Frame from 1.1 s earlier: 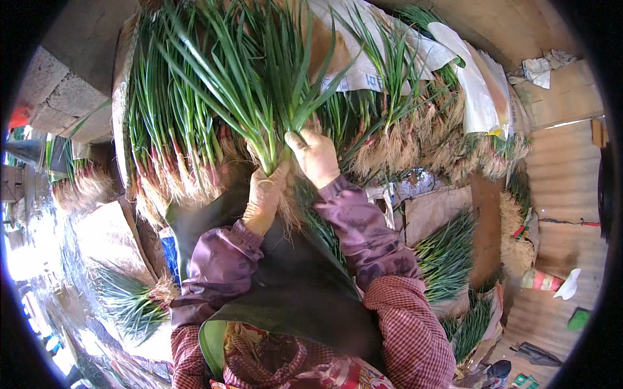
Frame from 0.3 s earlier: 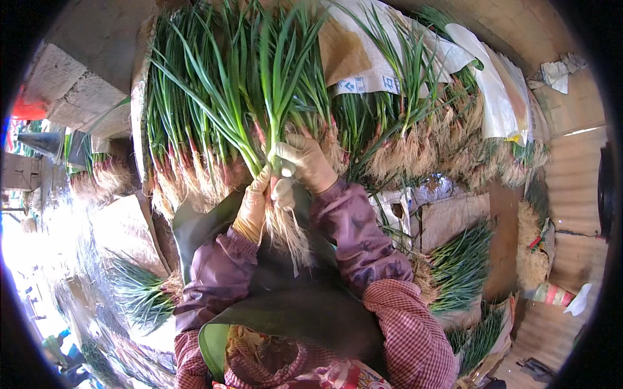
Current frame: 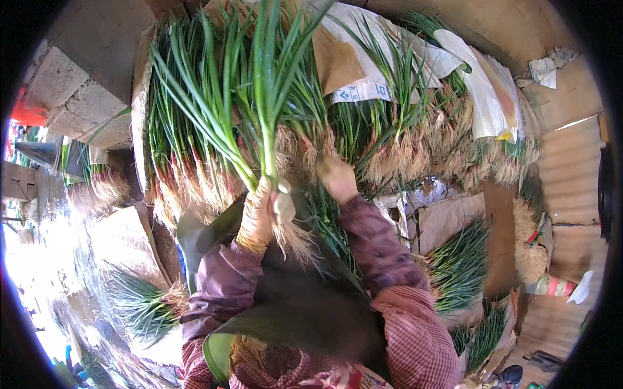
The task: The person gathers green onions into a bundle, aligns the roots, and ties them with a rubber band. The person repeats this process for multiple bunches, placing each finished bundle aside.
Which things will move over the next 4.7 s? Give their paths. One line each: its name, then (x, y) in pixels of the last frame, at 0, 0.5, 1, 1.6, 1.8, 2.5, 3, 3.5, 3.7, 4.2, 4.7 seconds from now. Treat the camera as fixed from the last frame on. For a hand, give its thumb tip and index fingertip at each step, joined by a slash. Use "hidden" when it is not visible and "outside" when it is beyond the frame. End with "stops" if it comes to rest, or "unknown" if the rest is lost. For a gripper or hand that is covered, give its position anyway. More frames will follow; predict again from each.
bunch of green onions: (257, 144) (258, 147) (260, 146) (255, 152) (258, 152) (232, 158) (259, 152) (268, 152) (274, 157) (266, 153) (270, 152)
single green onion: hidden (325, 94) (306, 140) (292, 140) (292, 141) (269, 134) hidden hidden hidden hidden hidden
single green onion: hidden hidden hidden hidden hidden hidden (324, 118) (304, 135) (309, 140) hidden hidden
single green onion: hidden hidden hidden hidden hidden hidden hidden hidden hidden (313, 115) (328, 119)
left hand: (263, 179)/(284, 187) (288, 177)/(300, 177) (275, 176)/(280, 184) (265, 178)/(270, 184) (270, 175)/(277, 182) (238, 181)/(249, 185) (292, 175)/(298, 173) (287, 180)/(293, 181) (295, 182)/(300, 184) (300, 181)/(306, 183) (300, 176)/(307, 175)
right hand: (320, 170)/(322, 170) (328, 108)/(332, 109) (316, 148)/(319, 148) (286, 165)/(281, 165) (292, 161)/(297, 165) (335, 237)/(333, 231) (324, 135)/(325, 141) (318, 221)/(312, 215) (312, 151)/(302, 156) (327, 117)/(337, 115) (350, 130)/(344, 134)

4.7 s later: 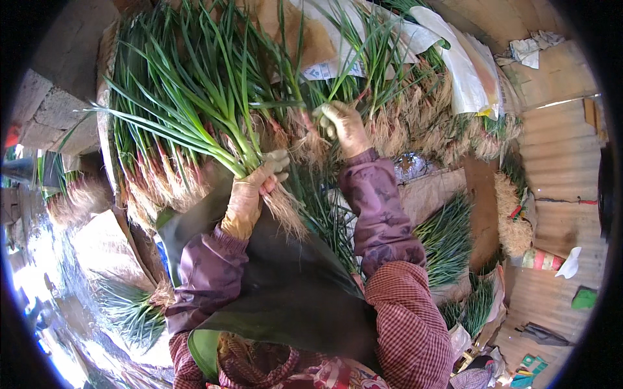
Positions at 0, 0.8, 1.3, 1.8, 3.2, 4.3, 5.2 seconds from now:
bunch of green onions: (237, 138) (229, 138) (222, 144) (218, 146) (230, 143) (216, 146) (245, 141)
single green onion: (299, 99) (255, 118) (251, 124) (243, 130) hidden hidden hidden
single green onion: hidden hidden hidden hidden (299, 102) (276, 131) hidden
left hand: (271, 162)/(278, 160) (246, 166)/(258, 167) (233, 176)/(244, 181) (225, 176)/(241, 182) (268, 171)/(270, 166) (246, 174)/(251, 170) (286, 178)/(292, 185)
right hand: (322, 109)/(316, 114) (329, 186)/(326, 181) (256, 140)/(241, 132) (247, 153)/(235, 134) (305, 124)/(304, 130) (304, 176)/(309, 175) (293, 129)/(285, 129)

